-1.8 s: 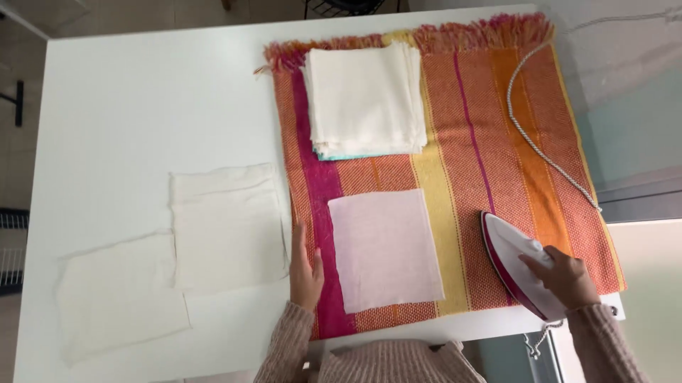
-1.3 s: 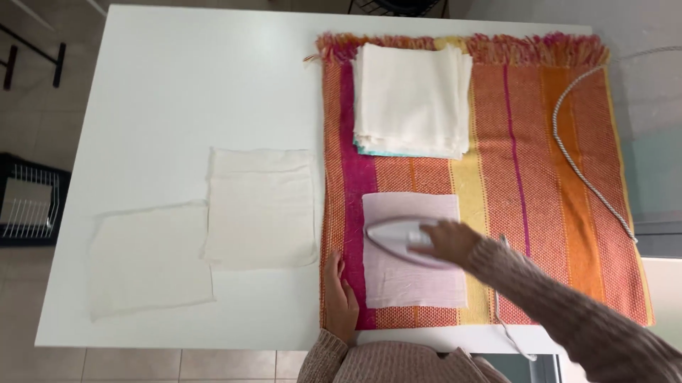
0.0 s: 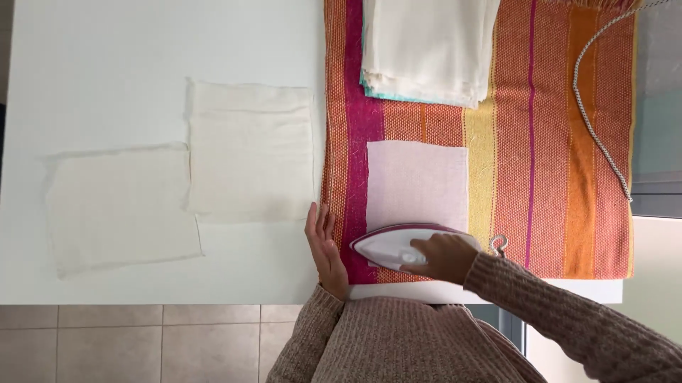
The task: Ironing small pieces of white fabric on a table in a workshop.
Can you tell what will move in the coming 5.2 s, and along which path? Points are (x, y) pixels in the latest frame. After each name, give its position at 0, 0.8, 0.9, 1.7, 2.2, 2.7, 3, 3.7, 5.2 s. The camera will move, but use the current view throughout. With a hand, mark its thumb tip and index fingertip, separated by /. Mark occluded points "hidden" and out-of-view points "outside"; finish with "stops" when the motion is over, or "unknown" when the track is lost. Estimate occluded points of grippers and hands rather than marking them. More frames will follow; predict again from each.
white and magenta iron: (413, 248) (405, 219) (405, 201) (409, 243) (403, 205) (408, 204) (424, 258) (453, 190) (398, 194)
left hand: (327, 239)/(311, 207) (327, 239)/(310, 207) (327, 239)/(309, 208) (327, 244)/(310, 211) (330, 245)/(311, 210) (328, 241)/(310, 206) (364, 199)/(363, 170) (390, 172)/(384, 145) (337, 186)/(321, 155)
right hand: (403, 266)/(416, 246) (396, 233)/(408, 211) (398, 209)/(412, 189) (398, 258)/(411, 238) (393, 211)/(408, 190) (396, 214)/(411, 195) (406, 272)/(420, 252) (440, 177)/(461, 182) (384, 176)/(397, 177)

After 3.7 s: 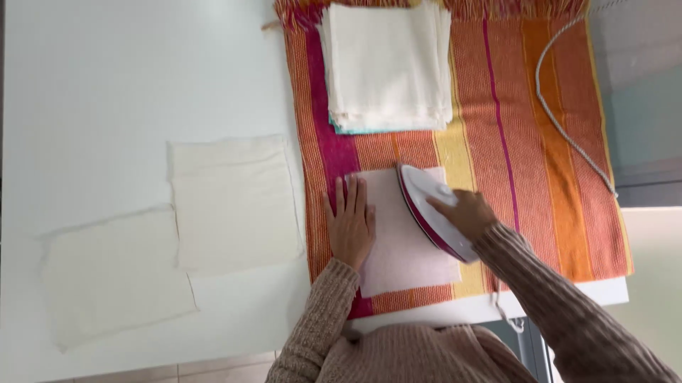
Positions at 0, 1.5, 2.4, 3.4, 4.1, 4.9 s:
white and magenta iron: (438, 213) (379, 225) (379, 264) (425, 249) (451, 267) (411, 220)
left hand: (373, 204)/(363, 179) (323, 226)/(302, 199) (344, 249)/(339, 226) (356, 261)/(336, 234) (358, 256)/(337, 230) (365, 218)/(359, 192)
right hand: (426, 199)/(449, 200) (369, 208)/(383, 206) (371, 253)/(384, 256) (418, 234)/(434, 253) (446, 241)/(458, 268) (399, 206)/(416, 218)

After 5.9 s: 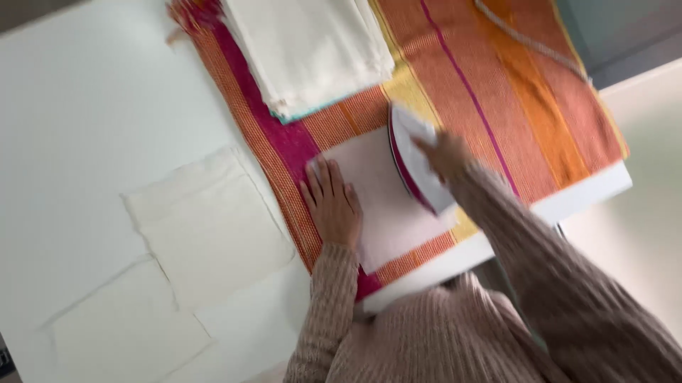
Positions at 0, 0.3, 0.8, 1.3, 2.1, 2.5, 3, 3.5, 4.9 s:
white and magenta iron: (421, 159) (412, 157) (379, 185) (405, 165) (449, 202) (521, 178) (569, 131) stops
thin white fabric square: (380, 199) (380, 199) (380, 199) (380, 199) (380, 199) (380, 199) (380, 199) (404, 201) (401, 199)
left hand: (348, 183)/(332, 158) (323, 191)/(300, 168) (326, 204)/(307, 180) (350, 199)/(334, 176) (353, 196)/(337, 172) (358, 198)/(341, 174) (352, 168)/(334, 148) (349, 164)/(347, 160) (415, 158)/(416, 135)
right hand: (412, 138)/(432, 151) (400, 145)/(420, 143) (359, 178)/(378, 174) (397, 155)/(410, 148) (437, 189)/(457, 201) (510, 162)/(527, 176) (434, 127)/(433, 109) (416, 136)/(417, 126) (440, 128)/(434, 128)

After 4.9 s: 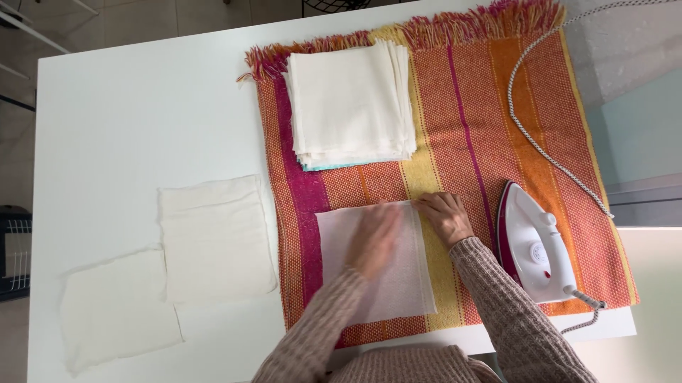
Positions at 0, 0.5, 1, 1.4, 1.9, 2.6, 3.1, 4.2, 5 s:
white and magenta iron: (536, 245) (536, 245) (494, 224) (468, 205) (447, 194) (419, 195) (394, 197) (347, 206) (349, 206)
left hand: (391, 228)/(397, 209) (416, 236)/(413, 207) (413, 237)/(413, 209) (399, 226)/(406, 206) (374, 205)/(379, 200) (344, 208)/(349, 203) (321, 213)/(327, 206) (290, 228)/(282, 210) (296, 231)/(288, 208)
right hand: (421, 208)/(417, 206) (528, 224)/(548, 206) (489, 221)/(504, 201) (468, 211)/(476, 190) (451, 204)/(456, 183) (422, 206)/(428, 184) (394, 203)/(403, 186) (340, 211)/(353, 189) (338, 205)/(356, 184)

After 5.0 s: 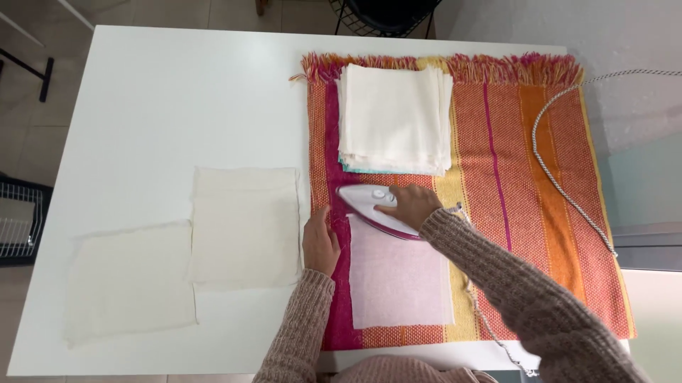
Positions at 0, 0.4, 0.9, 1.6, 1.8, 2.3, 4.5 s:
white and magenta iron: (388, 211) (416, 217) (452, 224) (460, 228) (459, 225) (417, 228) (530, 256)
left hand: (331, 229)/(330, 204) (347, 228)/(350, 210) (347, 225)/(351, 211) (347, 226)/(350, 213) (346, 226)/(350, 213) (342, 223)/(340, 206) (383, 319)/(384, 309)
right hand: (375, 209)/(392, 193) (405, 212)/(424, 200) (446, 213)/(468, 207) (455, 221)/(475, 212) (451, 221)/(472, 216) (410, 226)/(428, 210) (483, 297)/(490, 290)

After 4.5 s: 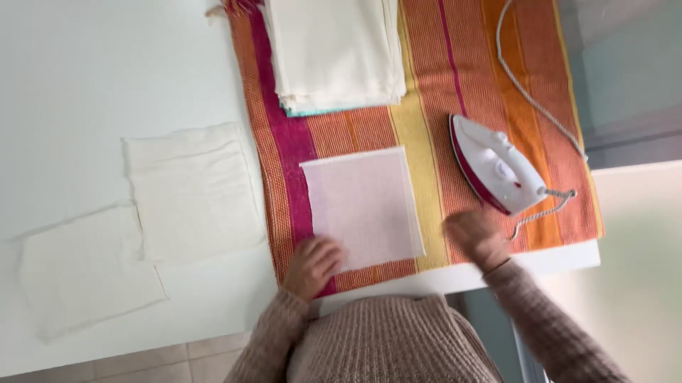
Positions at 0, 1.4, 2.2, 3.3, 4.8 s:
white and magenta iron: (496, 167) (496, 167) (496, 167) (485, 248) (418, 249)
left hand: (344, 257)/(345, 247) (398, 306)/(409, 294) (427, 298)/(431, 275) (430, 288)/(432, 267) (324, 261)/(320, 259)
right hand: (445, 220)/(451, 212) (418, 251)/(421, 249) (561, 241)/(564, 245) (481, 269)/(490, 251) (403, 269)/(414, 251)

